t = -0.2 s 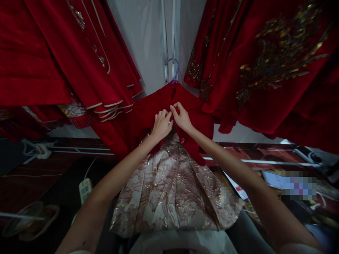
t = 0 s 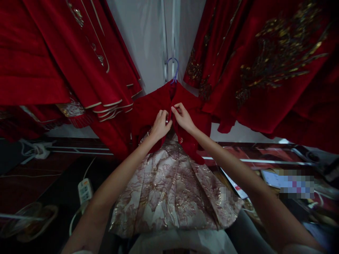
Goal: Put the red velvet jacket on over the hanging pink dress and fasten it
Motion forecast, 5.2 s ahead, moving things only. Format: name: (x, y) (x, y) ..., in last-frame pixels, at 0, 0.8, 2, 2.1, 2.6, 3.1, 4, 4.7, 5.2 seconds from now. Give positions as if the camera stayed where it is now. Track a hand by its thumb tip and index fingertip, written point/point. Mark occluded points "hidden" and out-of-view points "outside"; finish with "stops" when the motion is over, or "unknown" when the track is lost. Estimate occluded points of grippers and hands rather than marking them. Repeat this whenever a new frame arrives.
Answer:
left hand: (170, 121)/(171, 117) (170, 122)/(171, 119) (170, 123)/(174, 124) (170, 127)/(174, 127) (160, 134)/(155, 129) (153, 132)/(152, 127) (158, 128)/(157, 126) (158, 128)/(156, 126) (154, 129)/(155, 126)
right hand: (171, 108)/(173, 110) (173, 116)/(173, 115) (175, 128)/(178, 116) (174, 129)/(177, 117) (160, 135)/(162, 130) (160, 130)/(163, 125) (160, 127)/(162, 123) stops

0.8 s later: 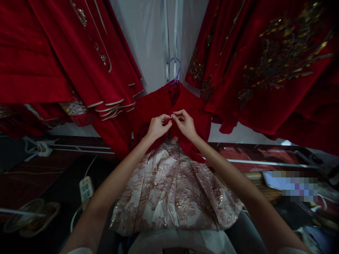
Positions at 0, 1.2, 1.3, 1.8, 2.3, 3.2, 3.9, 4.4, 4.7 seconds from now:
left hand: (171, 122)/(172, 119) (171, 122)/(175, 123) (171, 126)/(175, 127) (161, 134)/(156, 128) (154, 131)/(153, 126) (159, 128)/(158, 125) (159, 127)/(157, 125) (156, 128)/(156, 125) (153, 140)/(150, 136)
right hand: (174, 116)/(174, 115) (176, 127)/(180, 116) (175, 128)/(178, 117) (161, 135)/(164, 129) (161, 129)/(164, 124) (162, 126)/(163, 123) (162, 126)/(162, 122) (163, 125)/(162, 123) (171, 136)/(170, 134)

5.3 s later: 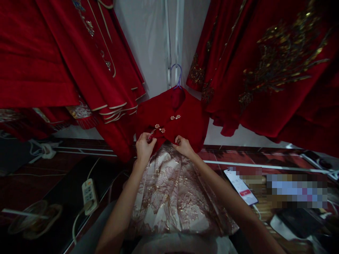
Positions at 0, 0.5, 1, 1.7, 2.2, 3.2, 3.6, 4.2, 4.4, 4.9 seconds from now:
left hand: (154, 138)/(152, 136) (165, 148)/(162, 144) (165, 149)/(163, 146) (165, 150)/(164, 147) (166, 148)/(166, 147) (167, 148)/(167, 146) (167, 148)/(164, 147) (167, 149)/(166, 147) (170, 151)/(170, 151) (162, 130)/(162, 129)
right hand: (174, 145)/(175, 144) (171, 150)/(174, 144) (167, 145)/(166, 143) (167, 146)/(166, 144) (169, 146)/(166, 145) (173, 149)/(172, 142) (171, 152)/(170, 146) (171, 153)/(169, 147) (172, 155)/(172, 146) (178, 151)/(177, 146)

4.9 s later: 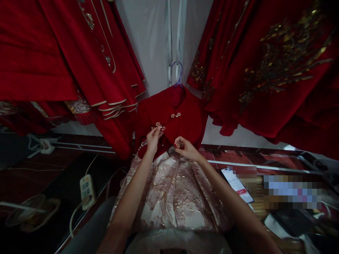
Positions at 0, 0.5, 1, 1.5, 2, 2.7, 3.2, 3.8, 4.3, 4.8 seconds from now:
pink brocade dress: (171, 182) (171, 182) (171, 182) (171, 182) (171, 182) (171, 182) (169, 169) (171, 173) stops
red velvet jacket: (172, 120) (172, 120) (174, 126) (174, 126) (172, 104) (172, 104) (147, 128) stops
left hand: (161, 128)/(161, 127) (164, 126)/(165, 128) (178, 117)/(177, 115) (180, 116)/(181, 116) (158, 104)/(160, 90) (141, 101)/(143, 106) (150, 98)/(150, 100) (150, 123)/(147, 125) (182, 124)/(181, 124) (178, 125)/(177, 125)
right hand: (176, 149)/(175, 145) (176, 150)/(176, 146) (181, 148)/(187, 147) (177, 151)/(180, 148) (179, 102)/(188, 101) (199, 102)/(199, 105) (204, 97)/(203, 108) (207, 123)/(211, 125) (211, 115)/(209, 118) (223, 115)/(220, 116)

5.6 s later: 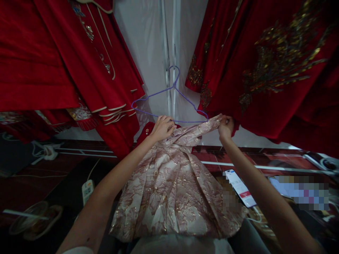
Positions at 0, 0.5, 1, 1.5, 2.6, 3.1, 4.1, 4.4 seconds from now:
red velvet jacket: (147, 132) (147, 132) (147, 132) (147, 132) (147, 132) (147, 132) (135, 140) (132, 128)
left hand: (176, 127)/(175, 128) (174, 126)/(174, 127) (179, 128)/(178, 128) (177, 125)/(176, 126) (136, 117)/(138, 119) (143, 106)/(145, 108) (141, 124)/(142, 124) (141, 90)/(139, 94)
right hand: (225, 117)/(223, 118) (226, 117)/(224, 119) (208, 106)/(208, 108) (206, 108)/(209, 105) (201, 98)/(202, 99) (200, 98)/(202, 100) (202, 97)/(203, 100) (203, 95)/(205, 96)

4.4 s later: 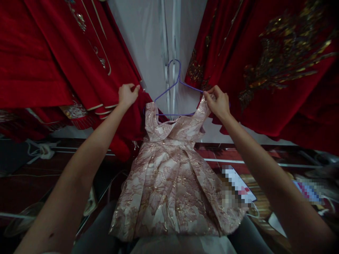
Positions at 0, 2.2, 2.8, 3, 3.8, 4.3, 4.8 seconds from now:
red velvet jacket: (130, 127) (136, 124) (172, 107) (173, 107) (172, 106) (172, 116) (171, 117)
purple wire hanger: (178, 81) (170, 82) (173, 83) stops
left hand: (139, 86)/(136, 91) (148, 92)/(149, 96) (158, 108)/(153, 108) (159, 109)/(155, 109) (173, 124)/(172, 126) (169, 121)/(165, 119) (170, 122)/(169, 120)
right hand: (205, 92)/(206, 93) (173, 105)/(173, 106) (203, 100)/(202, 96) (217, 102)/(214, 98) (185, 110)/(187, 108) (171, 123)/(174, 115) (172, 119)/(173, 117)

